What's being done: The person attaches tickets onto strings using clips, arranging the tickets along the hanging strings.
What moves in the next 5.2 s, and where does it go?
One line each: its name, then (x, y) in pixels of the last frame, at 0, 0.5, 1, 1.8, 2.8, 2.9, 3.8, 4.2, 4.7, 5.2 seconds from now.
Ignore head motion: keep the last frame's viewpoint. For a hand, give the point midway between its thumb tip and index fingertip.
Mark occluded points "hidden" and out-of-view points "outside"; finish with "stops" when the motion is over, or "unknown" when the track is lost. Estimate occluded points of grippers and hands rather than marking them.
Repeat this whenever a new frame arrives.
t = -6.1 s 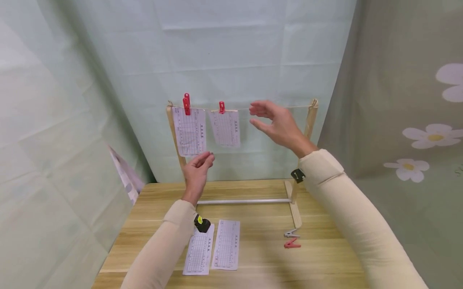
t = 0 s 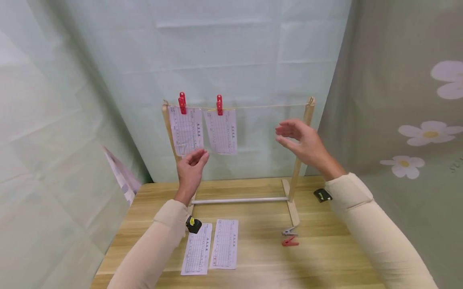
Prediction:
left hand: (198, 152) (203, 175) (203, 196) (207, 213) (211, 217) (211, 218) (212, 222) stops
right hand: (270, 133) (282, 153) (290, 175) (293, 208) (287, 226) (286, 227) (289, 233) (288, 234) (289, 232) (290, 230)

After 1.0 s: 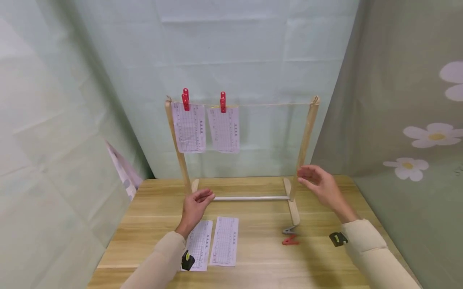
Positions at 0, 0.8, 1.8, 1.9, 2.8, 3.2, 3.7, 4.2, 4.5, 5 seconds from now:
white printed ticket: (224, 241) (224, 241) (224, 241) (224, 241) (226, 247) (226, 247) (226, 246) (226, 245) (227, 244) (233, 237)
gray clip: (290, 230) (290, 230) (290, 230) (290, 230) (291, 233) (290, 232) (290, 231) (290, 229) (291, 228) (291, 219)
left hand: (204, 193) (207, 210) (211, 215) (211, 216) (212, 220) (215, 221) (213, 219) (214, 218) (216, 216) (222, 209)
right hand: (292, 175) (294, 208) (287, 226) (287, 227) (289, 234) (289, 234) (290, 232) (290, 231) (292, 228) (290, 217)

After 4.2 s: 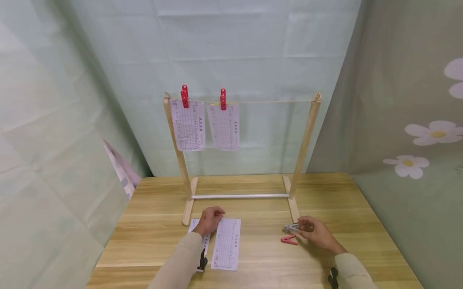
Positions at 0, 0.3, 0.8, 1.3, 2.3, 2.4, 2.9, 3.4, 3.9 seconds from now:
white printed ticket: (226, 244) (227, 243) (233, 236) (236, 218) (244, 188) (244, 185) (249, 170) (251, 161) (252, 155)
gray clip: (291, 228) (292, 227) (292, 218) (292, 207) (297, 178) (297, 174) (295, 157) (295, 139) (290, 130)
left hand: (214, 217) (215, 214) (221, 207) (223, 197) (227, 168) (228, 164) (230, 150) (231, 138) (232, 132)
right hand: (291, 229) (292, 226) (291, 215) (291, 204) (294, 174) (294, 170) (291, 152) (289, 135) (285, 126)

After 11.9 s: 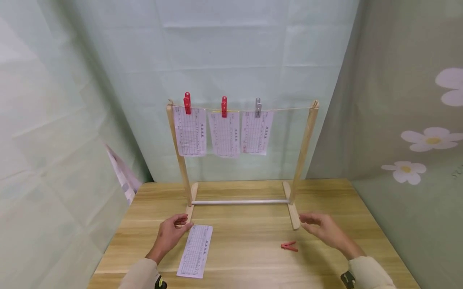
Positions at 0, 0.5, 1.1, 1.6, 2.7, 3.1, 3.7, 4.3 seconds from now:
white printed ticket: (195, 251) (195, 251) (195, 251) (197, 251) (199, 255) (201, 256) (210, 248) (215, 230)
red clip: (289, 246) (289, 246) (289, 246) (289, 246) (289, 244) (287, 243) (293, 228) (298, 211)
left hand: (181, 220) (178, 234) (182, 238) (184, 240) (186, 241) (190, 241) (195, 231) (200, 215)
right hand: (293, 221) (292, 232) (287, 242) (286, 246) (285, 244) (284, 243) (291, 225) (297, 208)

